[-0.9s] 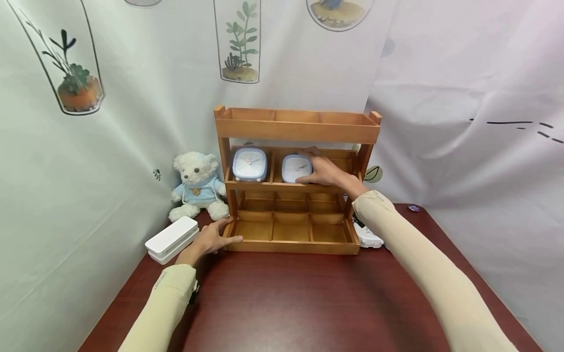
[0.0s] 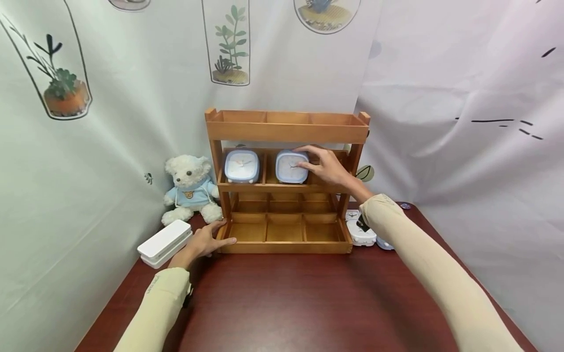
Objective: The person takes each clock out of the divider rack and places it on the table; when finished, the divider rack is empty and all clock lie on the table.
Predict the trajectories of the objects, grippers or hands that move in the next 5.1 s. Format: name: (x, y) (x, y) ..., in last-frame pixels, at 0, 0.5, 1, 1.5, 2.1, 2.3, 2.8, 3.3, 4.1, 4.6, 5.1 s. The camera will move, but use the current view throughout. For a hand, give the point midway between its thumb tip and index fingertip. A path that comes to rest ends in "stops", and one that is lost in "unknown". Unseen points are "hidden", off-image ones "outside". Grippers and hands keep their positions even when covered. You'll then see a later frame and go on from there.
light blue square alarm clock: (292, 166) (302, 173) (326, 187) (353, 203) (375, 235) (377, 243) (388, 256) (380, 258) (370, 257) stops
right hand: (291, 159) (304, 164) (329, 176) (355, 192) (375, 225) (377, 232) (387, 246) (381, 247) (372, 247) stops

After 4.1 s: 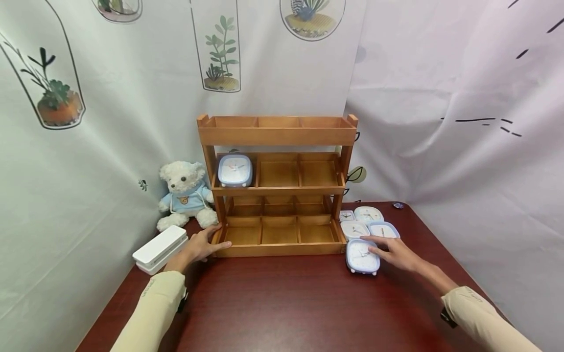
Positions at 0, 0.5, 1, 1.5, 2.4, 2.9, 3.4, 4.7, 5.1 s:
right hand: (365, 246) (363, 248) (364, 248) (366, 243) (351, 235) (329, 212) (301, 191) (235, 170) (223, 175)

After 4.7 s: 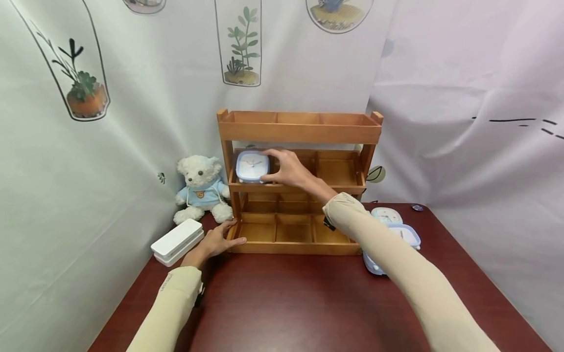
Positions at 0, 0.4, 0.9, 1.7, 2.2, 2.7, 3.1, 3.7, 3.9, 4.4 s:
light blue square alarm clock: (252, 166) (250, 166) (252, 164) (264, 168) (279, 179) (307, 193) (339, 200) (382, 216) (393, 222) (417, 236)
right hand: (254, 166) (242, 171) (243, 168) (258, 172) (275, 185) (304, 199) (337, 207) (381, 222) (392, 227) (416, 239)

